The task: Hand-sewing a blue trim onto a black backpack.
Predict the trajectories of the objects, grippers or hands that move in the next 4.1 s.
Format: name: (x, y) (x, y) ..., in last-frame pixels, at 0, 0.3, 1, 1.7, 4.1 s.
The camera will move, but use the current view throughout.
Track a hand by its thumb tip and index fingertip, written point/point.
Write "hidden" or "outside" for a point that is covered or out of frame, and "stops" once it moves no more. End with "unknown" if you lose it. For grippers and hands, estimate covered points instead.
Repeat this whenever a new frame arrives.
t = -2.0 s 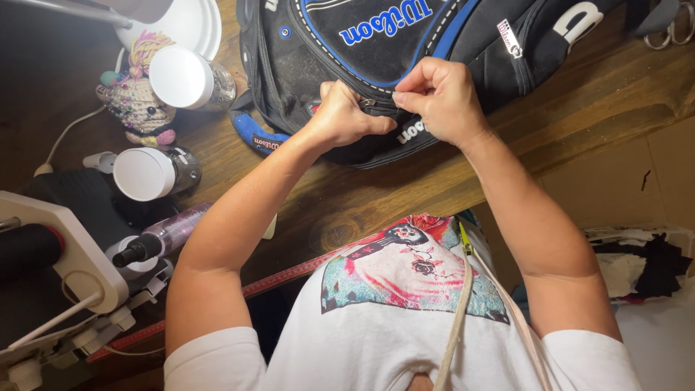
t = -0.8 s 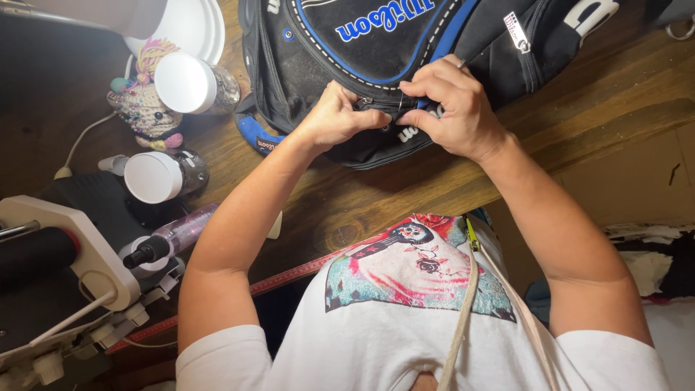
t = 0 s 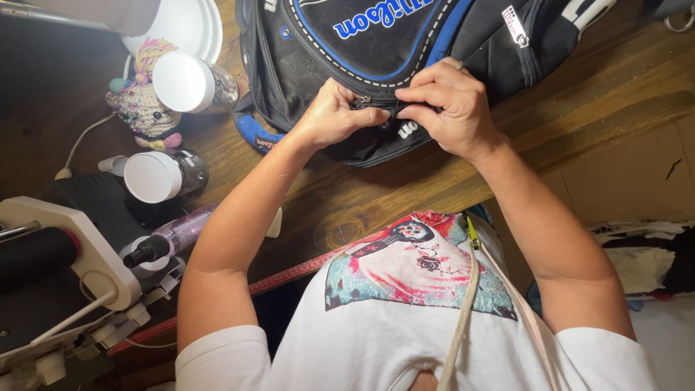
black and blue Wilson backpack: (418, 22) (417, 21) (420, 23) (414, 12) (409, 37)
sewing needle with dark thread: (396, 105) (417, 110) hidden hidden hidden
left hand: (386, 114)/(386, 116) (403, 112)/(396, 95) (406, 110)/(388, 107) (404, 101)/(405, 80) (414, 158)/(406, 176)
right hand: (394, 107)/(399, 91) (418, 103)/(424, 103) (419, 104)/(429, 95) (440, 97)/(434, 59) unknown

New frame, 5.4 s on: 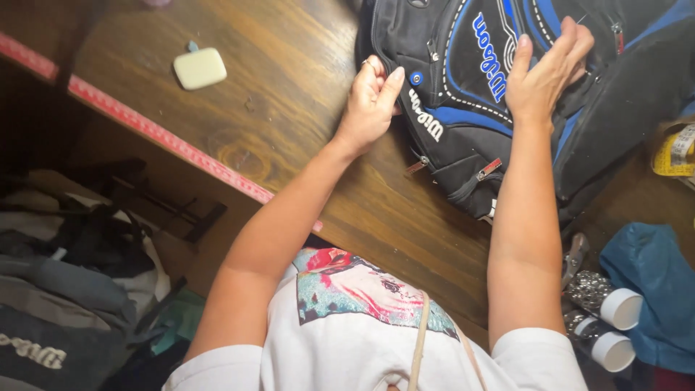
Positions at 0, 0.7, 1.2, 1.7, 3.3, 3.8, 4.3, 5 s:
black and blue Wilson backpack: (516, 76) (506, 64) (506, 68) (510, 62) (513, 77) stops
sewing needle with dark thread: (581, 20) (577, 43) hidden hidden hidden (473, 93) (444, 109) (448, 108)
left hand: (401, 73)/(382, 86) (422, 89)/(423, 89) (425, 102)/(420, 90) (432, 107)/(427, 92) (430, 107)/(424, 97) (431, 116)/(427, 99) (437, 120)/(432, 102) (437, 119)/(431, 104)
right hand: (527, 39)/(563, 22) (570, 35)/(582, 23) unknown

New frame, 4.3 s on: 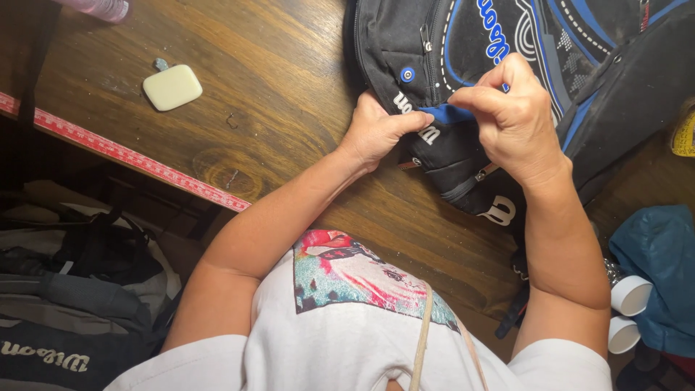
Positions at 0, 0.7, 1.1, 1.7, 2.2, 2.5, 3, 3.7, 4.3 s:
left hand: (434, 117)/(428, 96) (434, 116)/(426, 99) (433, 117)/(426, 98) (433, 116)/(426, 98) (434, 115)/(426, 98) (434, 115)/(427, 98) (425, 108)/(418, 112) (427, 108)/(419, 107) (427, 107)/(420, 105)
right hand: (475, 91)/(452, 100) (477, 88)/(456, 98) (475, 87)/(455, 97) (475, 86)/(455, 96) (457, 93)/(455, 97) (451, 97)/(452, 98) (452, 100)/(452, 102) (470, 92)/(456, 101) (470, 92)/(455, 100)

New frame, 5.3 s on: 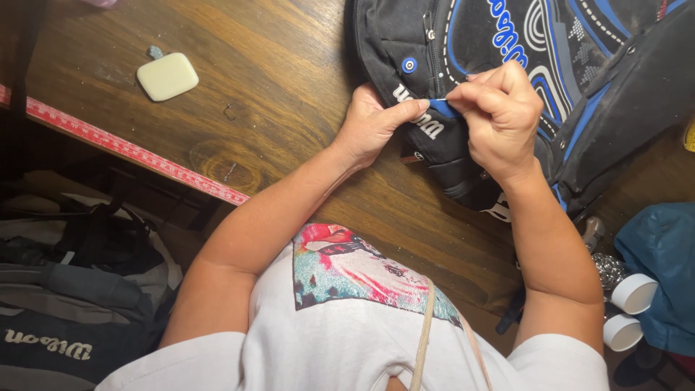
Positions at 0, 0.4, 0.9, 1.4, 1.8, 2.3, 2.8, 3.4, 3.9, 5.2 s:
black and blue Wilson backpack: (526, 55) (524, 56) (525, 55) (525, 55) (527, 57) (527, 56) (530, 59) (533, 60) (536, 72) (536, 72)
sewing needle with dark thread: (439, 100) (438, 99) (440, 100) (441, 100) (451, 101) (446, 100) (435, 101) (413, 104) hidden hidden
left hand: (427, 103)/(424, 97) (424, 100)/(418, 100) (425, 99)/(417, 97) (428, 98)/(421, 96) (430, 101)/(430, 86) (430, 101)/(430, 90) (430, 105)/(428, 88) (427, 108)/(432, 85) (420, 113)/(424, 99) (455, 99)/(437, 98)
right hand: (453, 88)/(452, 95) (451, 91)/(453, 94) (453, 92)/(456, 95) (451, 93)/(456, 96) (471, 96)/(476, 97) (488, 96)/(470, 99) (457, 89)/(461, 99) (421, 104)/(427, 103) (314, 178)/(302, 163) (192, 194)/(176, 172)

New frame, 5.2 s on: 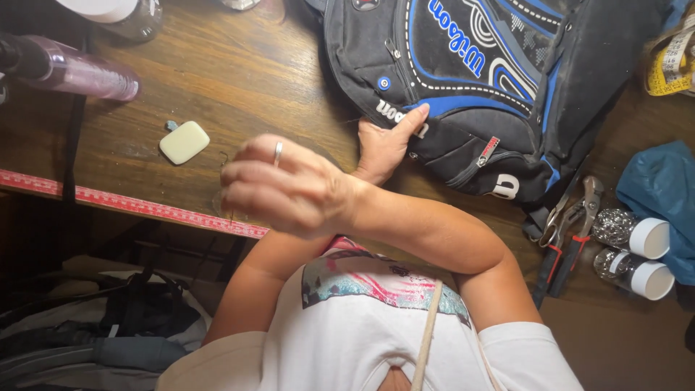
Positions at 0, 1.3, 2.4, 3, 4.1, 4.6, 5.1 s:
left hand: (427, 98)/(413, 102) (401, 105)/(408, 100) (403, 106)/(399, 103) (402, 110)/(402, 105) (398, 105)/(395, 89) stops
right hand: (238, 209)/(221, 200) (428, 137)/(440, 114) (419, 105)/(421, 105) (431, 108)/(436, 99) (456, 106)/(437, 104) (462, 109)/(432, 107) (465, 113)/(437, 115)

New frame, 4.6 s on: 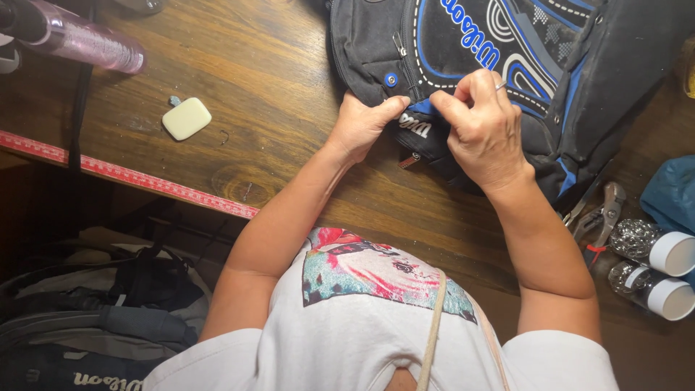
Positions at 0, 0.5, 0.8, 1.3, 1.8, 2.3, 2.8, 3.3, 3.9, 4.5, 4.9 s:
sewing needle with dark thread: (421, 102) (421, 103) (422, 102) (422, 103) (420, 105) (432, 88) (414, 111) hidden hidden hidden (420, 103)
left hand: (408, 97)/(403, 73) (408, 96)/(403, 75) (408, 98)/(404, 76) (409, 101)/(409, 77) (409, 104)/(410, 81) (408, 114)/(418, 91) (415, 114)/(417, 91) (406, 103)/(407, 88) (416, 96)/(409, 82) (406, 105)/(406, 81) (407, 102)/(408, 85)
right hand: (472, 103)/(440, 98) (474, 106)/(444, 106) (467, 93)/(438, 97) (432, 92)/(431, 91) (427, 95)/(429, 93) (461, 90)/(441, 91) (421, 108)/(422, 107) (332, 225)/(325, 213) (280, 257)/(275, 245) (481, 79)/(476, 79) (426, 89)/(433, 91)

